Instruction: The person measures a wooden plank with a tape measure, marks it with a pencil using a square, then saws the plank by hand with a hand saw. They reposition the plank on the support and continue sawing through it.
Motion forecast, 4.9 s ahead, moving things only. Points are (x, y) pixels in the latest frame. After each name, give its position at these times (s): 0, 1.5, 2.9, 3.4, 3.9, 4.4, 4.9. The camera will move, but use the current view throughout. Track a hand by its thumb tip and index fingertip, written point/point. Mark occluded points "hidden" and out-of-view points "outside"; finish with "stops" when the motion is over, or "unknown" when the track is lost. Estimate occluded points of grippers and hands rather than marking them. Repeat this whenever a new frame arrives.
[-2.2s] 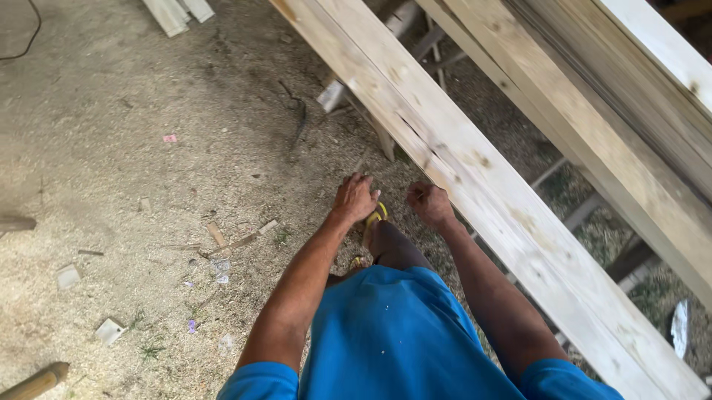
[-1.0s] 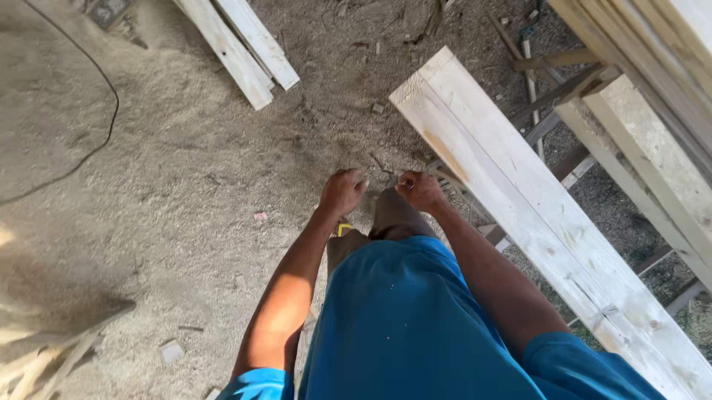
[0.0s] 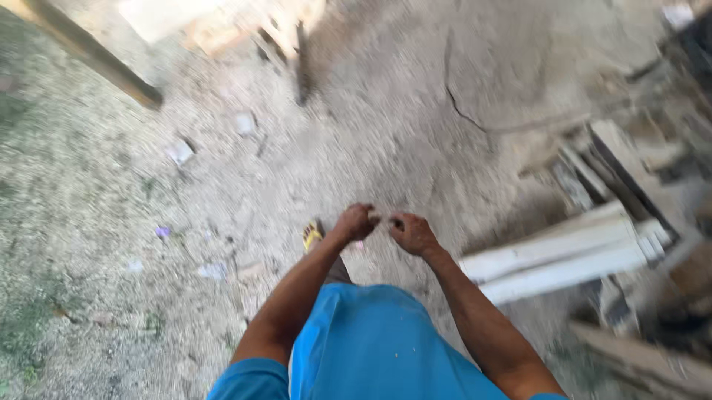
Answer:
hand saw with wooden handle: hidden outside outside (255, 241) outside outside outside
left hand: (386, 214)/(378, 203) outside (210, 38)/(213, 55) (279, 242)/(286, 238) (366, 305)/(365, 292) (438, 387)/(431, 366) outside
right hand: (380, 221)/(382, 211) outside outside (246, 190)/(242, 186) (316, 337)/(315, 357) outside outside

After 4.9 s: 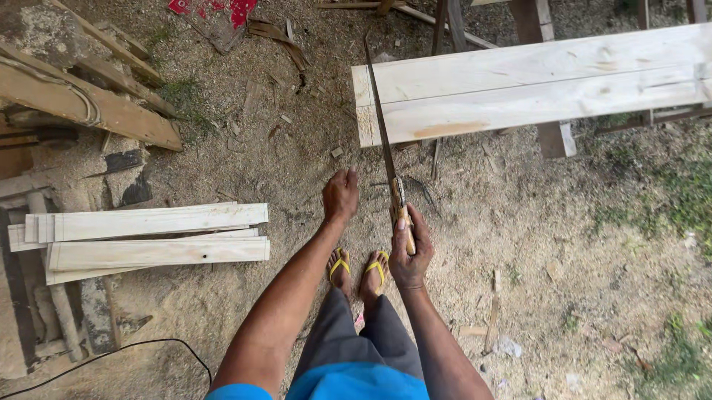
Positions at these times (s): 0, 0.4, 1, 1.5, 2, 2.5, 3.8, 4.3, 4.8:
hand saw with wooden handle: (388, 159) (386, 153) (383, 162) (382, 169) (382, 172) (380, 140) (383, 161) (381, 150) (379, 137)
left hand: (353, 166)/(350, 187) (351, 114)/(351, 129) (362, 104)/(361, 115) (357, 98)/(360, 108) (361, 100)/(355, 92) (354, 101)/(357, 103) (360, 95)/(362, 100) (359, 97)/(357, 95) (355, 96)/(362, 106)
right hand: (404, 223)/(409, 207) (400, 220)/(407, 203) (393, 231)/(401, 216) (392, 236)/(400, 218) (392, 237)/(400, 220) (391, 208)/(399, 190) (395, 217)/(402, 199) (392, 218)/(400, 201) (391, 207)/(398, 190)

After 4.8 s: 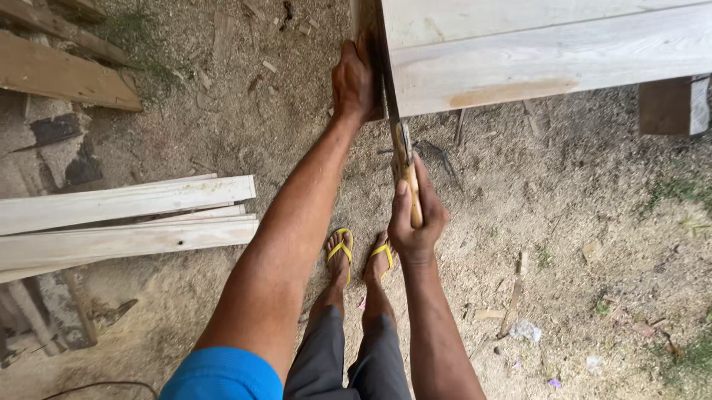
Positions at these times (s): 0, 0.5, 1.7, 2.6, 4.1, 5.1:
hand saw with wooden handle: (393, 106) (394, 123) (391, 97) (394, 106) (405, 185) (400, 130)
right hand: (407, 206)/(418, 180) (408, 221)/(421, 195) (405, 205)/(417, 181) (406, 208)/(420, 185) (417, 251)/(428, 227) (414, 228)/(424, 203)

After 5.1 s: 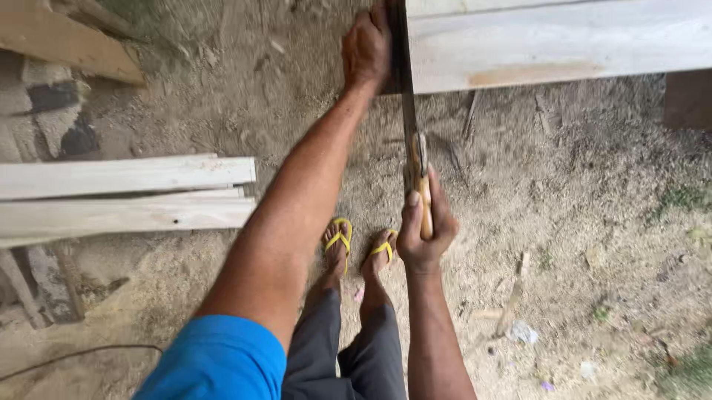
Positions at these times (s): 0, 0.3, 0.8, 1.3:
hand saw with wooden handle: (409, 109) (411, 145) (410, 77) (409, 98)
right hand: (418, 213)/(430, 187) (421, 220)/(430, 192) (420, 195)/(433, 170) (416, 199)/(429, 174)

